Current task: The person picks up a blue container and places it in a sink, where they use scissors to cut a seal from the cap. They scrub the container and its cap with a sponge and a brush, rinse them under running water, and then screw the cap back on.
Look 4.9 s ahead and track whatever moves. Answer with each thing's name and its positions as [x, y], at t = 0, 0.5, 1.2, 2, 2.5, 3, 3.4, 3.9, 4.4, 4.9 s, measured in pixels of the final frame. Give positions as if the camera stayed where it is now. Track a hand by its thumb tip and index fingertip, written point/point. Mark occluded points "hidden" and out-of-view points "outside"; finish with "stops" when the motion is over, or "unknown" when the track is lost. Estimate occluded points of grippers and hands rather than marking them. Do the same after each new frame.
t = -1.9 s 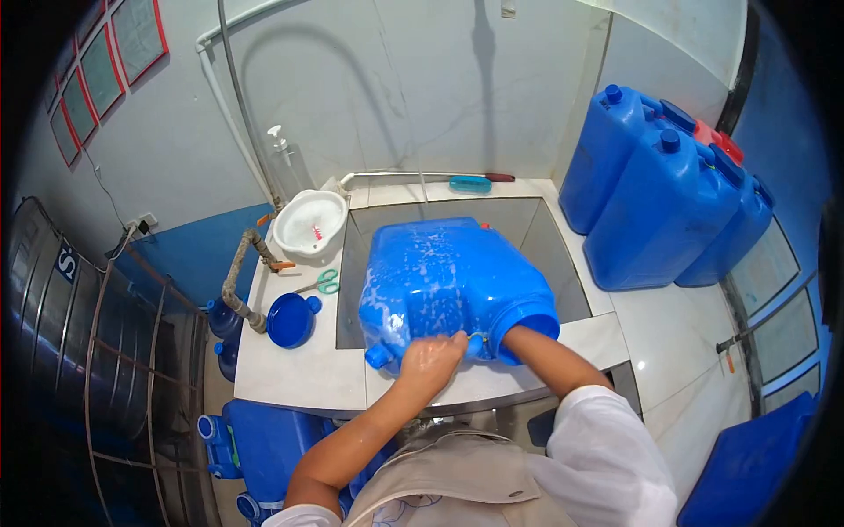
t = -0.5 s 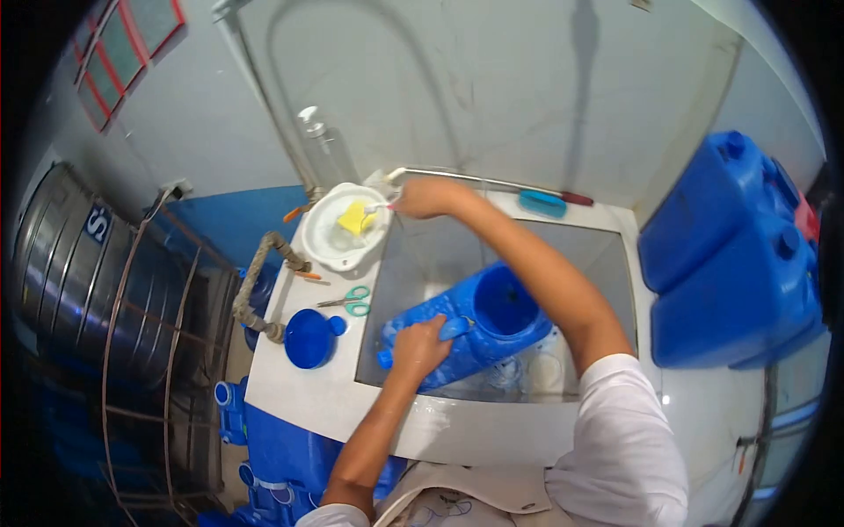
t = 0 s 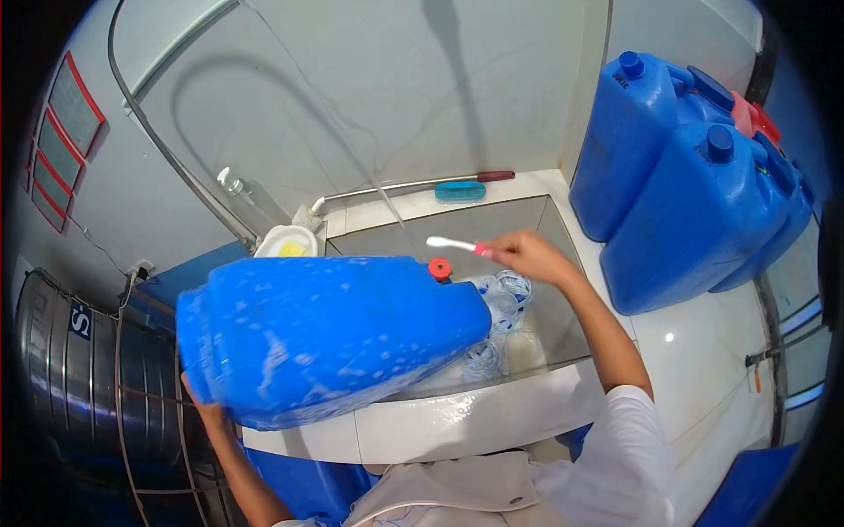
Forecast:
blue plastic water container: [330, 336] [317, 337] [310, 330] [319, 336] [314, 342] [310, 338] [301, 339] [310, 329] [336, 324] [335, 328]
pink and white toothbrush: [468, 246] [463, 255] [445, 260] [443, 245] [448, 258] [443, 270] [438, 258] [396, 210] [404, 208] [404, 208]
teal scrub brush: [459, 191] [459, 191] [459, 191] [459, 191] [459, 191] [459, 191] [459, 191] [459, 191] [447, 237] hidden
left hand: [213, 370]/[201, 360] [206, 366]/[194, 358] [208, 379]/[197, 372] [208, 371]/[197, 364] [207, 371]/[196, 364] [204, 371]/[193, 363] [206, 384]/[194, 376] [243, 418]/[239, 404] [280, 406]/[273, 390] [274, 409]/[271, 392]
right hand: [488, 253]/[481, 249] [482, 261]/[478, 258] [459, 266]/[448, 259] [466, 241]/[466, 236] [470, 252]/[475, 252] [468, 269]/[461, 262] [454, 255]/[447, 254] [407, 195]/[407, 189] [428, 217]/[421, 225] [423, 284]/[416, 292]

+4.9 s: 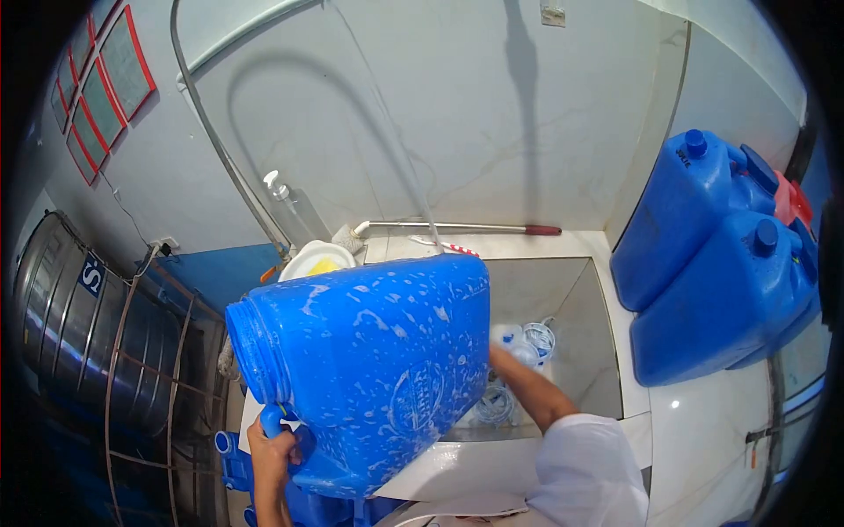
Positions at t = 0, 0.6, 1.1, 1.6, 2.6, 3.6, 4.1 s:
blue plastic water container: [369, 365] [377, 364] [392, 352] [450, 350] [447, 345] [464, 338] [478, 342]
teal scrub brush: hidden hidden [521, 290] [531, 244] [499, 258] stops
left hand: [292, 434]/[291, 416] [286, 420]/[285, 403] [303, 394]/[306, 367] [414, 362]/[409, 335] [421, 343]/[407, 327] [443, 293]/[432, 279] [476, 301]/[472, 278]
right hand: [455, 328]/[447, 334] [471, 328]/[462, 338] [528, 275]/[531, 274] [483, 232]/[475, 223] [428, 252]/[424, 256] [429, 237]/[427, 245] [432, 236]/[428, 239]

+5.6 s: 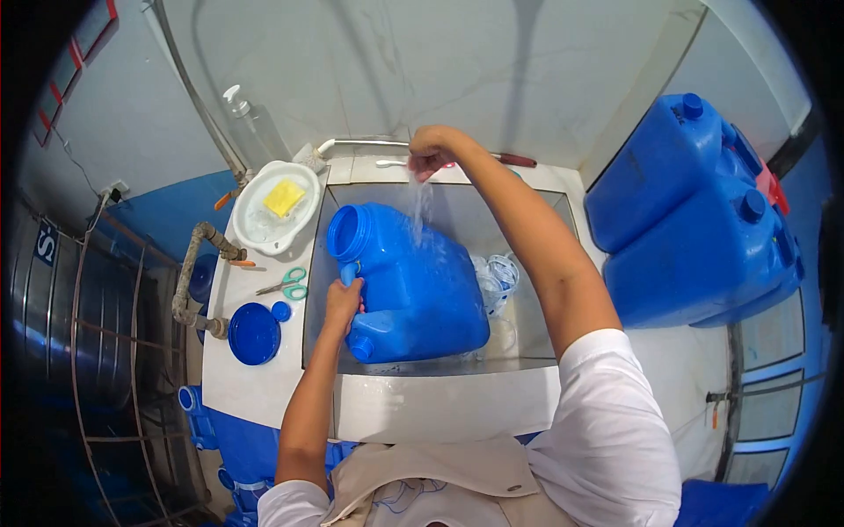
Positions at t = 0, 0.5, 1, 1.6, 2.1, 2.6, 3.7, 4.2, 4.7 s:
blue plastic water container: [406, 287] [431, 264] [432, 271] [370, 247] [284, 231] [289, 222] [529, 202] [447, 279] [430, 282]
left hand: [361, 275]/[356, 284] [399, 229]/[387, 214] [408, 223]/[394, 230] [334, 305]/[352, 310] [211, 363]/[242, 347] [217, 363]/[235, 346] [721, 138]/[646, 52] [415, 216]/[395, 188] [405, 256]/[392, 249]
right hand: [418, 158]/[410, 167] [398, 146]/[396, 153] [403, 180]/[402, 177] [370, 137]/[359, 104] [330, 52]/[370, 43] [327, 62]/[357, 50] [513, 238]/[506, 226] [506, 225]/[519, 196] [408, 174]/[407, 174]

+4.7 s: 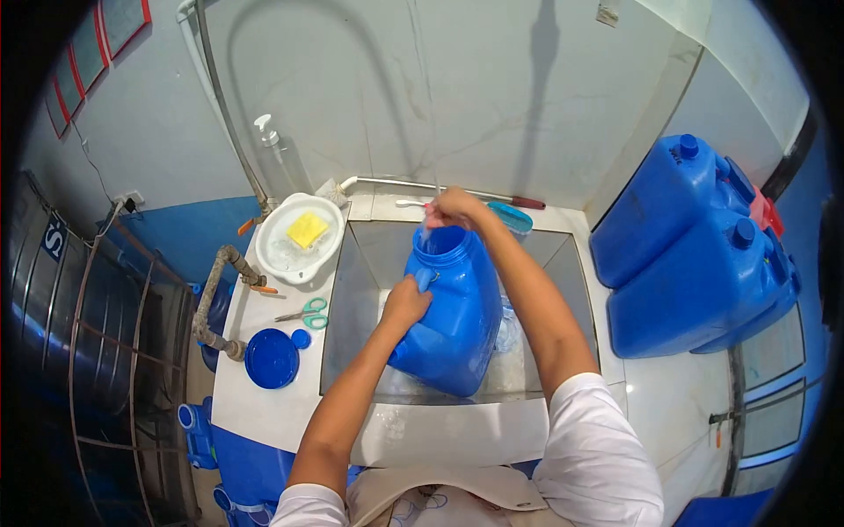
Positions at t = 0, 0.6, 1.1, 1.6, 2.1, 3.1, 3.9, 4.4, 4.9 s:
blue plastic water container: [448, 316] [439, 313] [452, 292] [433, 308] [435, 314] [452, 316] [441, 310] [361, 274] [322, 257]
left hand: [426, 291]/[413, 285] [417, 286]/[399, 283] [445, 248]/[440, 228] [404, 277]/[391, 291] [397, 294]/[387, 288] [418, 291]/[416, 280] [367, 318]/[380, 320] [270, 369]/[299, 359] [207, 377]/[240, 359]
right hand: [430, 215]/[428, 215] [430, 198]/[426, 200] [429, 198]/[423, 199] [432, 195]/[428, 200] [427, 194]/[424, 199] [430, 195]/[423, 198] [420, 259]/[421, 221] [370, 109]/[406, 95] [375, 101]/[412, 94]

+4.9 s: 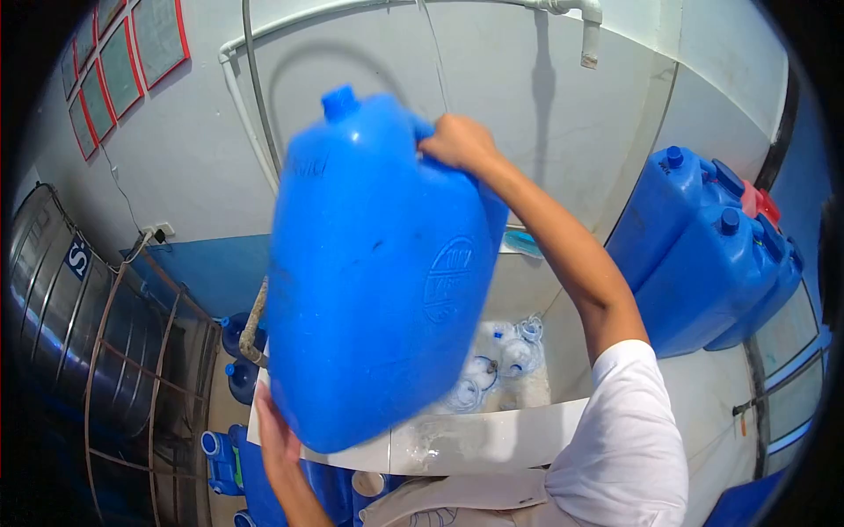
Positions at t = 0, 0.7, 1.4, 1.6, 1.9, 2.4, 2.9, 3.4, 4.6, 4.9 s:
blue plastic water container: [380, 270] [405, 283] [443, 270] [501, 282] [568, 261] [504, 286] [481, 327] [465, 331] [471, 318] [478, 328]
left hand: [266, 378]/[297, 365] [304, 381]/[327, 370] [267, 323]/[291, 300] [403, 245]/[387, 207] [655, 208]/[625, 157] [474, 184]/[446, 173] [468, 311]/[456, 305] [444, 316]/[431, 313] [471, 277]/[457, 281] [428, 316]/[436, 318]
right hand: [416, 146]/[443, 139] [420, 159]/[443, 150] [524, 227]/[522, 213] [548, 282]/[545, 271] [544, 297]/[539, 288] [597, 269]/[590, 264] [474, 293]/[466, 270] [464, 228]/[461, 230] [461, 247]/[458, 242] [468, 301]/[468, 269]

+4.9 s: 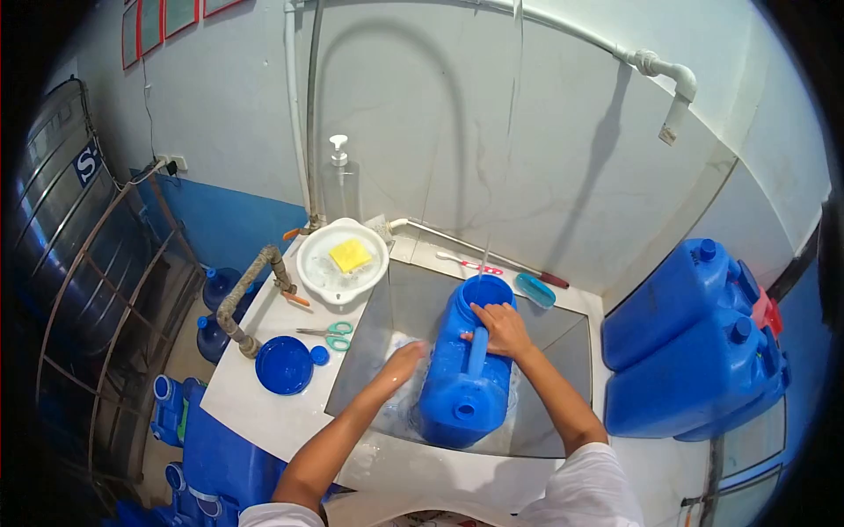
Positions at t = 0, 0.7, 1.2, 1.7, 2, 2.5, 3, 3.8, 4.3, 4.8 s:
blue plastic water container: [468, 366] [392, 276] [386, 262] [393, 265] [415, 308] [540, 310] [572, 322] stops
left hand: [421, 340]/[428, 343] [245, 359]/[283, 355] [237, 358]/[266, 347] [263, 362]/[287, 351] [220, 340]/[250, 320] [306, 239]/[311, 235] [280, 258]/[283, 261] stops
right hand: [466, 336]/[476, 304] [483, 153]/[503, 153] [494, 139]/[505, 140] [479, 137]/[494, 133] [560, 235]/[541, 232] [522, 365]/[522, 345] [527, 371]/[518, 355] stops

